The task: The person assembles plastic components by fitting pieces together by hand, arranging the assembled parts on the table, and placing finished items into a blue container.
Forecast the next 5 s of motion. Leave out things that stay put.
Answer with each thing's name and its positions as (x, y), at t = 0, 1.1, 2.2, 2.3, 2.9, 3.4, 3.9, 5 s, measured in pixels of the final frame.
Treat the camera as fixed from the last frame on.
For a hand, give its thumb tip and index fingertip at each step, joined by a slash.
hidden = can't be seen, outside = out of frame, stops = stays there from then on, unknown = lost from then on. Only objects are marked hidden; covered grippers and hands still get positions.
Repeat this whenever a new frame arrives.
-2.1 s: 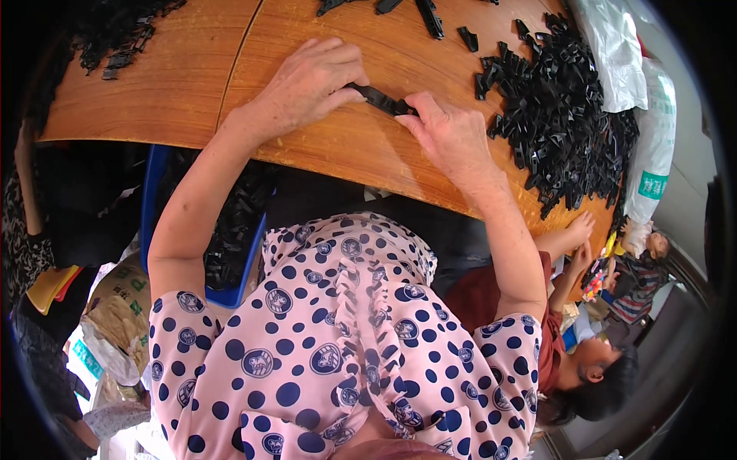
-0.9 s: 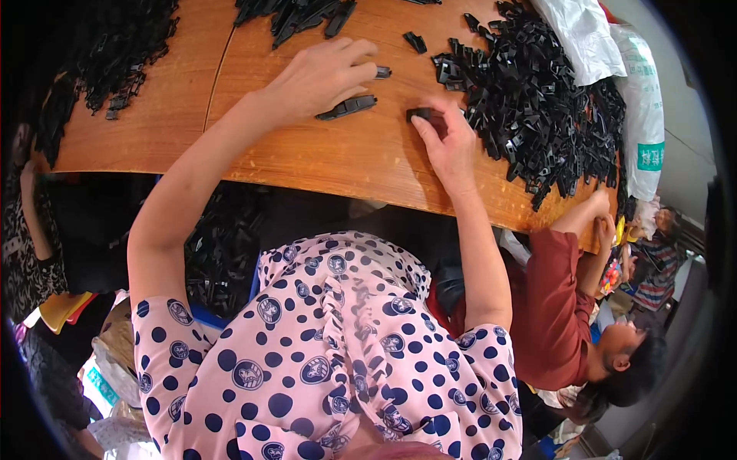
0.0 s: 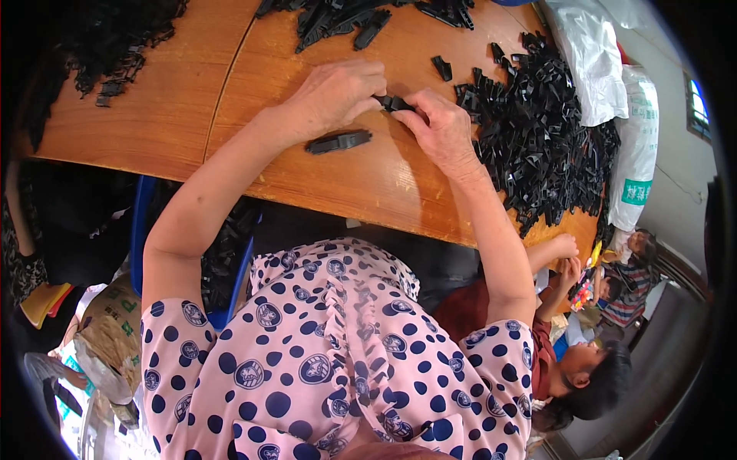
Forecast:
long black plastic clip: (339, 141) (339, 141) (339, 141) (339, 141) (339, 141) (301, 176) hidden hidden
long black plastic clip: (387, 102) (393, 110) (393, 110) (393, 110) (393, 110) (298, 156) hidden hidden
long black plastic clip: hidden (387, 75) (392, 82) (395, 84) (388, 62) (298, 122) hidden hidden
small black plastic piece: (442, 68) (427, 71) (416, 84) (418, 87) hidden hidden hidden hidden
left hand: (376, 104)/(375, 89) (370, 74)/(365, 61) (373, 80)/(367, 69) (374, 82)/(369, 69) (370, 61)/(364, 50) (311, 162)/(301, 153) (195, 251)/(180, 243) (312, 131)/(316, 113)
right hand: (395, 111)/(408, 103) (432, 77)/(434, 69) (414, 93)/(423, 80) (417, 97)/(429, 85) (389, 68)/(403, 58) (316, 133)/(318, 112) (218, 224)/(208, 210) (435, 121)/(439, 113)

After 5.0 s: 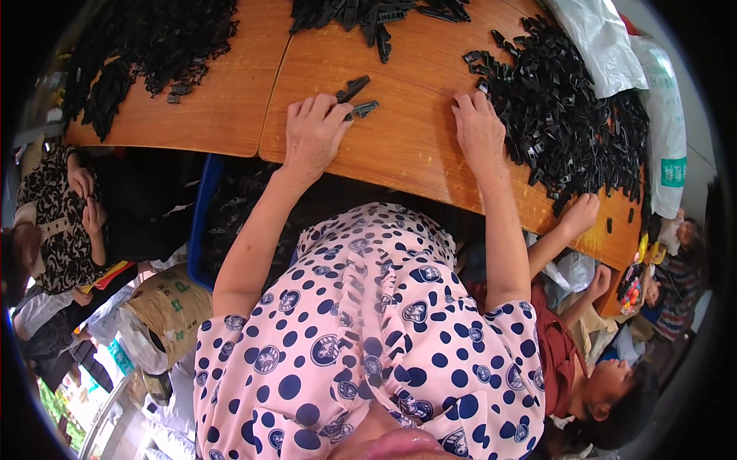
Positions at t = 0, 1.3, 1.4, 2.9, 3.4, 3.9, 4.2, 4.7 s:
long black plastic clip: (359, 110) (385, 137) (381, 129) (385, 142) stops
long black plastic clip: (352, 89) (352, 89) (352, 89) (405, 113) (403, 106) (403, 116) stops
long black plastic clip: hidden hidden hidden hidden hidden (378, 31) (396, 78) (410, 95)
small black plastic piece: hidden hidden hidden (429, 124) (409, 112) hidden hidden hidden
small black plastic piece: hidden hidden hidden hidden hidden hidden (457, 117) (436, 102)
left hand: (345, 123)/(346, 106) (376, 145)/(373, 134) (372, 136)/(372, 125) (385, 117)/(385, 106) (387, 114)/(387, 104) (390, 55)/(382, 39) (384, 89)/(381, 75) (393, 98)/(389, 86)
right hand: (458, 109)/(460, 101) (402, 150)/(408, 141) (394, 143)/(399, 134) (432, 131)/(434, 119) (413, 120)/(417, 109) (495, 128)/(484, 112) (457, 122)/(465, 112) (439, 110)/(444, 99)

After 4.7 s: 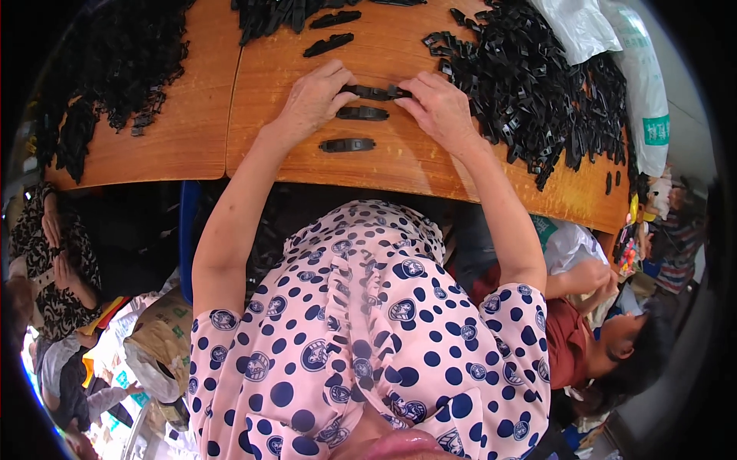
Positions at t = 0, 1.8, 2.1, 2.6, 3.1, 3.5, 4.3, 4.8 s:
long black plastic clip: (362, 113) (362, 113) (362, 113) (362, 113) (362, 113) (362, 113) (362, 113) (340, 134)
long black plastic clip: (366, 92) (358, 105) (358, 105) (358, 105) (358, 105) (358, 105) (358, 105) (344, 118)
long black plastic clip: (328, 45) (366, 78) (367, 77) (363, 73) (365, 84) (365, 84) (365, 84) (348, 104)
long black plastic clip: (335, 20) (335, 20) (335, 20) (335, 20) (338, 23) (354, 52) (362, 58) (338, 96)
small black plastic piece: hidden (421, 91) (398, 78) (375, 75) hidden hidden hidden hidden
small black plastic piece: hidden hidden hidden hidden (440, 76) (426, 75) (376, 58) hidden
left hand: (353, 95)/(348, 83) (349, 82)/(344, 71) (355, 84)/(349, 74) (357, 83)/(351, 71) (328, 31)/(326, 19) (343, 58)/(339, 47) (355, 65)/(348, 57) (360, 191)/(363, 188)
right hand: (403, 100)/(406, 87) (420, 94)/(423, 86) (402, 85)/(406, 74) (374, 83)/(381, 73) (442, 83)/(441, 71) (420, 80)/(428, 70) (373, 63)/(377, 50) (362, 91)/(357, 81)

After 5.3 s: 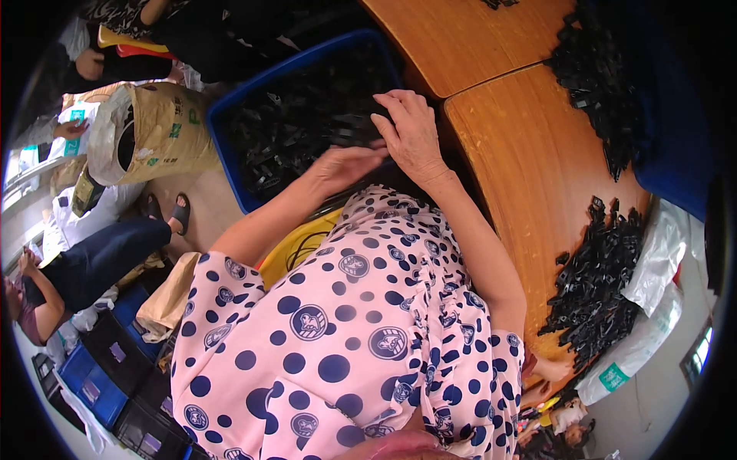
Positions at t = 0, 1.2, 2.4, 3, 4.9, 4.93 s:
long black plastic clip: hidden hidden (558, 244) (558, 244) (532, 230) (533, 230)
small black plastic piece: hidden hidden (517, 224) (512, 209) hidden hidden
left hand: (368, 153)/(374, 136) (548, 123)/(565, 103) (493, 185)/(504, 178) (498, 193)/(505, 187) (509, 209)/(520, 204) (509, 209)/(520, 205)
right hand: (383, 118)/(385, 101) (545, 246)/(559, 249) (511, 229)/(523, 225) (505, 214)/(514, 221) (522, 244)/(536, 241) (522, 242)/(536, 239)

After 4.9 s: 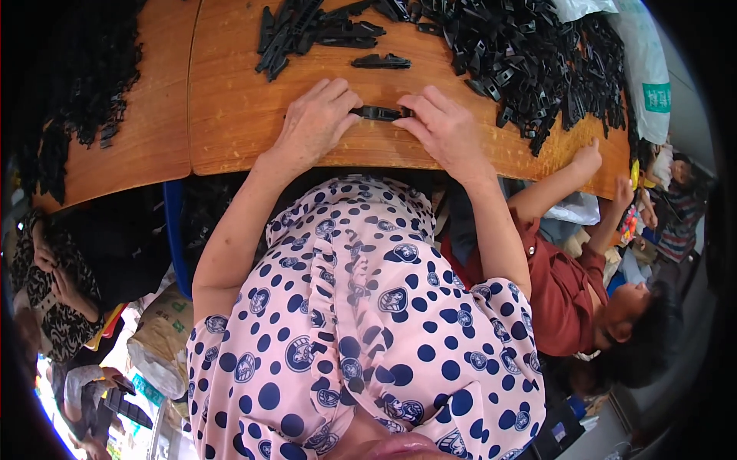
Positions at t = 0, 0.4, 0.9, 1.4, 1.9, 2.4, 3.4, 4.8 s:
long black plastic clip: (375, 113) (380, 116) (382, 119) (369, 112) (224, 222) hidden hidden hidden
long black plastic clip: (381, 62) (381, 62) (381, 62) (381, 62) (381, 62) (380, 60) (363, 107) (376, 127)
small black plastic piece: (407, 112) (403, 121) (408, 125) (381, 112) hidden hidden hidden hidden
small black plastic piece: hidden hidden hidden hidden (474, 82) (416, 99) (380, 108) hidden
left hand: (353, 119)/(354, 105) (357, 123)/(356, 113) (360, 128)/(359, 115) (353, 118)/(353, 107) (224, 231)/(215, 225) (368, 68)/(378, 55) (350, 116)/(347, 103) (324, 60)/(347, 51)
right hand: (400, 122)/(408, 102) (402, 133)/(396, 109) (406, 136)/(415, 121) (385, 119)/(391, 107) (476, 87)/(480, 83) (412, 103)/(422, 89) (381, 117)/(388, 105) (446, 86)/(441, 72)

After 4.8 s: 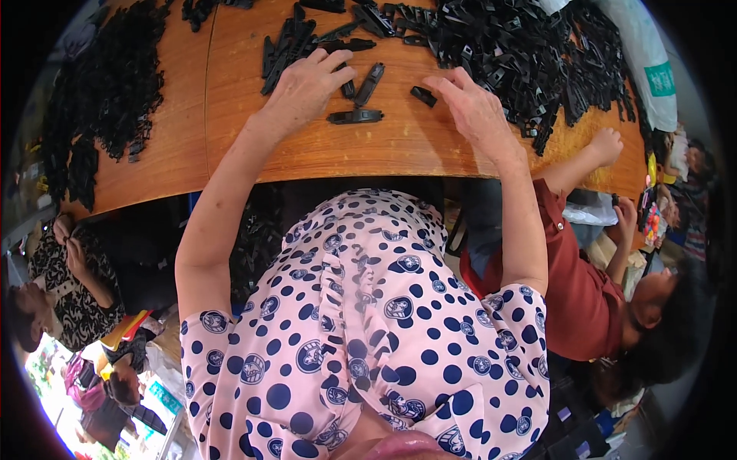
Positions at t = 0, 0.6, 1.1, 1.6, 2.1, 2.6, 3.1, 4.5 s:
long black plastic clip: (346, 83) (368, 104) (390, 123) (395, 124) (386, 116) stops
long black plastic clip: (368, 84) (368, 84) (368, 84) (368, 84) (368, 84) (390, 81) (421, 87) (399, 87)
small black plastic piece: (424, 95) (427, 106) (423, 125) (421, 128) hidden hidden hidden hidden
small black plastic piece: hidden hidden hidden hidden hidden (497, 111) (473, 111) (410, 87)
left hand: (327, 81)/(346, 71) (361, 110)/(360, 95) (374, 128)/(373, 115) (379, 129)/(376, 117) (368, 116)/(369, 106) (371, 74)/(382, 61) (411, 97)/(416, 89) (383, 98)/(379, 76)
right hand: (443, 95)/(437, 82) (434, 113)/(434, 101) (427, 133)/(430, 118) (421, 137)/(432, 129) (402, 122)/(409, 113) (488, 110)/(505, 119) (468, 114)/(479, 112) (407, 92)/(412, 82)

